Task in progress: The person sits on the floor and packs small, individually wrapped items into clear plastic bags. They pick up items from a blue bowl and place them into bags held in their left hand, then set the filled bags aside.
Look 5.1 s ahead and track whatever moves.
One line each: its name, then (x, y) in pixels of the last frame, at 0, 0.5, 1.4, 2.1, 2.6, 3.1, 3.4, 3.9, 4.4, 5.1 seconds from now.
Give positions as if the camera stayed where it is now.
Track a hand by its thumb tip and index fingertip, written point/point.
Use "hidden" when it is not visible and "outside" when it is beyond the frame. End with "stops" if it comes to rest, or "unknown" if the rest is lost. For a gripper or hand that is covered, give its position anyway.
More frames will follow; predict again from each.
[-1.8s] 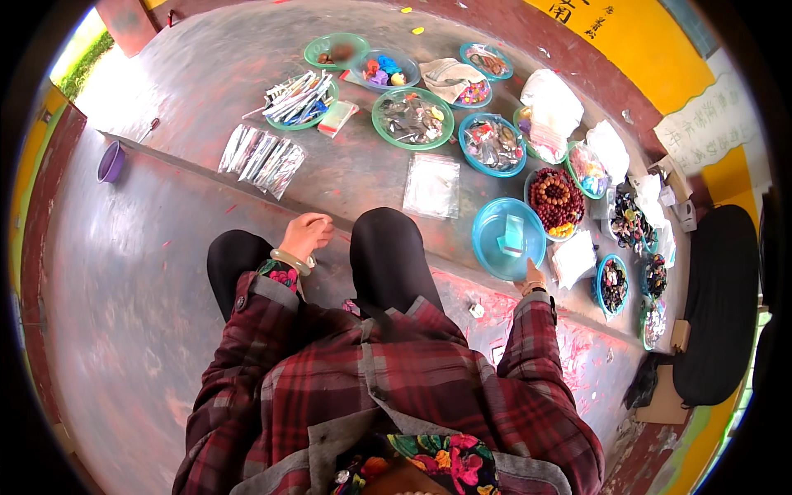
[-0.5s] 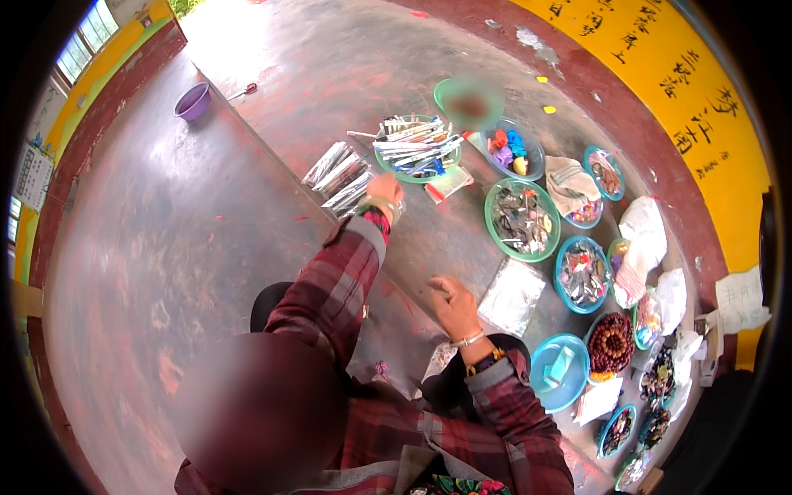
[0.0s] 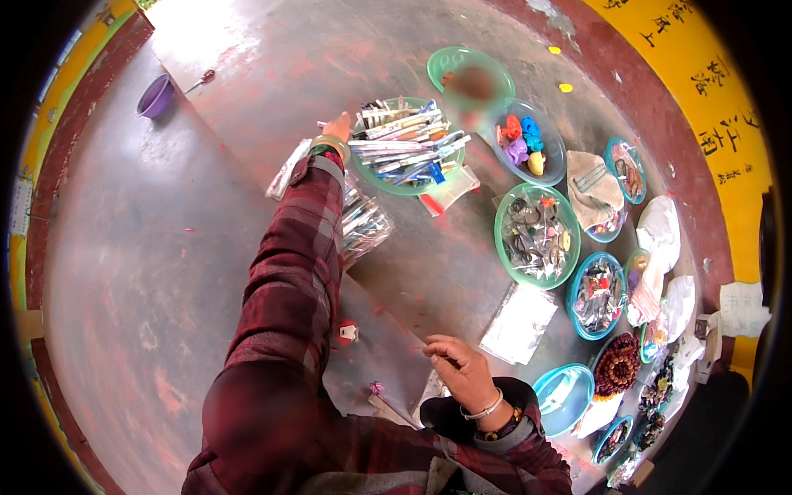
white wrapped pen: (339, 125) (382, 94) hidden hidden hidden hidden hidden hidden hidden hidden
thick stack of small red-edged plastic bags: (449, 191) (449, 191) (449, 191) (449, 185) (450, 211) (520, 335) (537, 422) (495, 431) outside outside
left hand: (337, 121)/(336, 121) (359, 118)/(362, 96) (395, 176)/(394, 173) (435, 199)/(416, 186) (440, 217)/(435, 209) (472, 322)/(473, 299) (449, 351)/(451, 321) (460, 369)/(469, 340) (445, 443)/(461, 429) (518, 449)/(529, 413)
right hand: (434, 360)/(428, 350) (427, 367)/(421, 359) (431, 366)/(426, 358) (427, 371)/(421, 362) (434, 366)/(428, 356) (489, 311)/(487, 295) (504, 351)/(494, 328) (468, 344)/(452, 321) (516, 424)/(484, 390) (511, 478)/(498, 440)

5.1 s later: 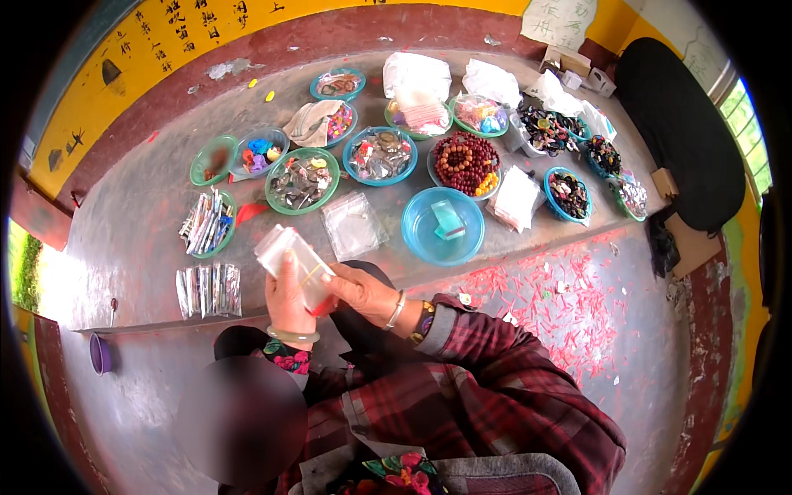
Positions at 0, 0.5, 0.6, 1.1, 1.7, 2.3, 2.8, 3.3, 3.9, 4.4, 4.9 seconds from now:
light blue plastic bowl with small packets: (443, 226) (443, 226) (443, 226) (443, 226) (443, 226) (443, 226) (443, 226) (443, 226) (432, 224) (429, 212) (429, 212)
thick stack of small red-edged plastic bags: (297, 269) (376, 182) (404, 170) (407, 171) (409, 175) (409, 148) (430, 149) (398, 160) (398, 160) (398, 160) hidden
left hand: (285, 256)/(291, 240) (294, 242)/(304, 239) (285, 246)/(296, 244) (287, 250)/(299, 246) (289, 256)/(302, 251) (295, 259)/(307, 256) (304, 257)/(317, 257) (305, 267)/(316, 268) (307, 266)/(314, 267) (275, 248)/(285, 258) (250, 251)/(257, 246)
right hand: (325, 278)/(310, 273) (398, 206)/(393, 206) (422, 187)/(422, 188) (430, 180)/(430, 185) (409, 190)/(419, 195) (424, 174)/(425, 172) (432, 182)/(434, 182) (474, 269)/(477, 267) (459, 239)/(457, 244) (439, 251)/(438, 261) (335, 197)/(338, 203)

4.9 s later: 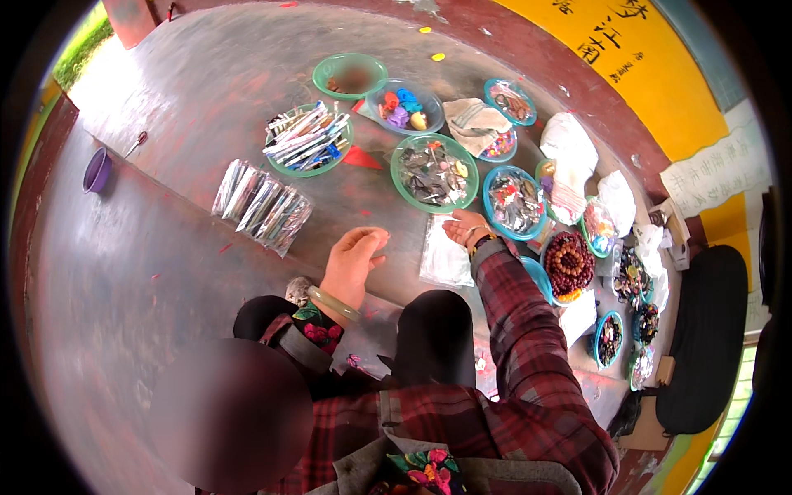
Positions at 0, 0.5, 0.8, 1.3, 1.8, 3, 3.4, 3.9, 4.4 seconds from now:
green bowl of pens: (308, 139) (308, 139) (306, 142) (322, 139) (361, 222) (361, 239) stops
thin stack of narrow red-edged plastic bags: (365, 109) (365, 109) (365, 109) (365, 109) (365, 109) (365, 109) (365, 109) (364, 112) (352, 127)
left hand: (373, 236)/(381, 233) (359, 249)/(372, 243) (324, 253)/(335, 245) (323, 258)/(335, 252) (361, 253)/(369, 255) (313, 267)/(328, 258) (281, 265)/(295, 252) (271, 248)/(284, 239) (293, 260)/(309, 251)
right hand: (450, 210)/(447, 216) (339, 175)/(344, 181) (322, 165)/(321, 169) (346, 166)/(343, 164) (391, 263)/(388, 257) (379, 197)/(379, 196) (367, 135)/(370, 128) (373, 121)/(378, 111) (367, 126)/(367, 129)

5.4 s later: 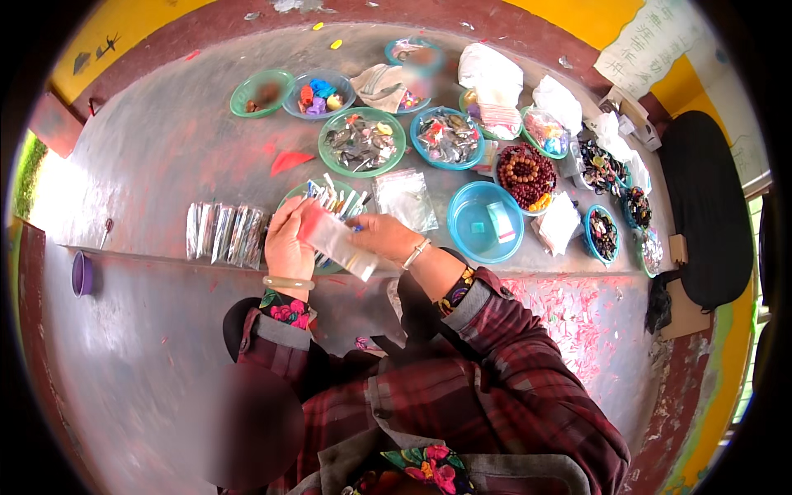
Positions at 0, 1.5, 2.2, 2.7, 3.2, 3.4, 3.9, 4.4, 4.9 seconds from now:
thin stack of narrow red-edged plastic bags: (337, 241) (341, 199) (352, 205) (356, 212) (358, 205) (351, 202) (330, 197) (329, 201) (343, 201)
left hand: (297, 212)/(302, 200) (329, 197)/(330, 187) (342, 209)/(340, 198) (350, 213)/(344, 204) (336, 207)/(337, 198) (335, 205)/(334, 197) (345, 201)/(346, 189) (341, 199)/(344, 185) (331, 200)/(332, 182)
right hand: (346, 241)/(340, 238) (383, 195)/(383, 184) (392, 197)/(383, 187) (385, 202)/(383, 195) (390, 199)/(383, 188) (385, 203)/(382, 192) (367, 212)/(365, 202) (367, 217)/(362, 210) (356, 219)/(352, 217)

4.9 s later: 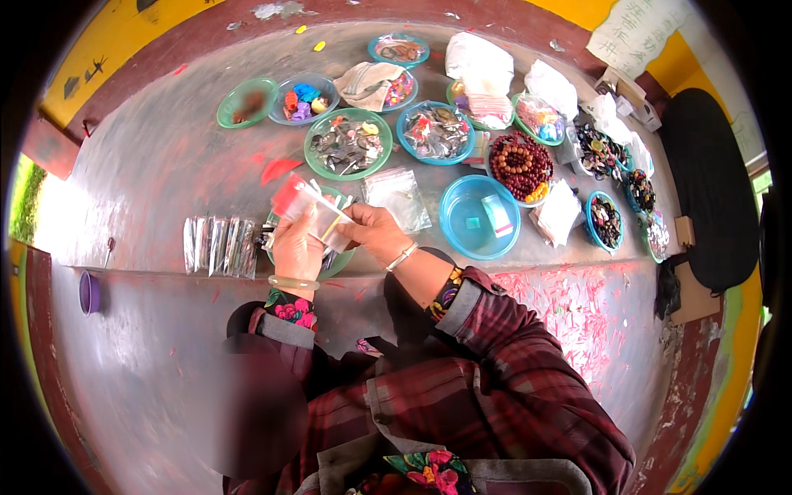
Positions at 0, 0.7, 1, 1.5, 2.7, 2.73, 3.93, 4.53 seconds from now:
thin stack of narrow red-edged plastic bags: (312, 213) (323, 206) (301, 220) (318, 216) (350, 225) (357, 221) (482, 147) (486, 145)
left hand: (310, 209)/(310, 190) (300, 205)/(310, 189) (288, 205)/(301, 184) (282, 212)/(302, 184) (315, 215)/(324, 199) (316, 214)/(327, 199) (317, 225)/(331, 221) (312, 228)/(327, 229)
right hand: (337, 225)/(334, 224) (357, 227)/(355, 213) (373, 239)/(352, 225) (353, 223)/(351, 219) (382, 227)/(377, 222) (388, 225)/(383, 221) (484, 158)/(486, 160) (476, 163)/(482, 163)

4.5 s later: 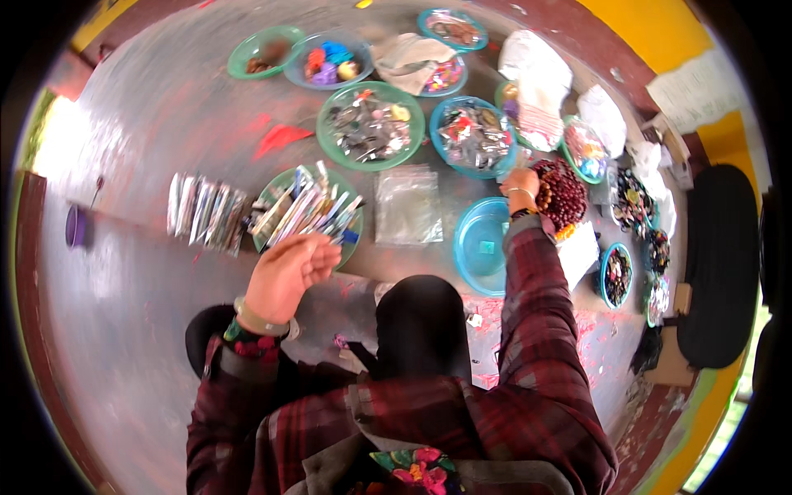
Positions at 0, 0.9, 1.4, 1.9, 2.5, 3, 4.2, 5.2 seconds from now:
left hand: (305, 242)/(323, 244) (204, 229)/(217, 214) (223, 237)/(235, 228) (252, 250)/(265, 242) (289, 249)/(302, 246) (307, 246)/(322, 248) (290, 234)/(304, 240) (297, 230)/(310, 237)
right hand: (504, 178)/(510, 180) (417, 206)/(418, 198) (417, 216)/(423, 211) (428, 197)/(432, 194) (415, 187)/(422, 193) (381, 114)/(377, 109) (397, 215)/(408, 213) (431, 206)/(436, 200)

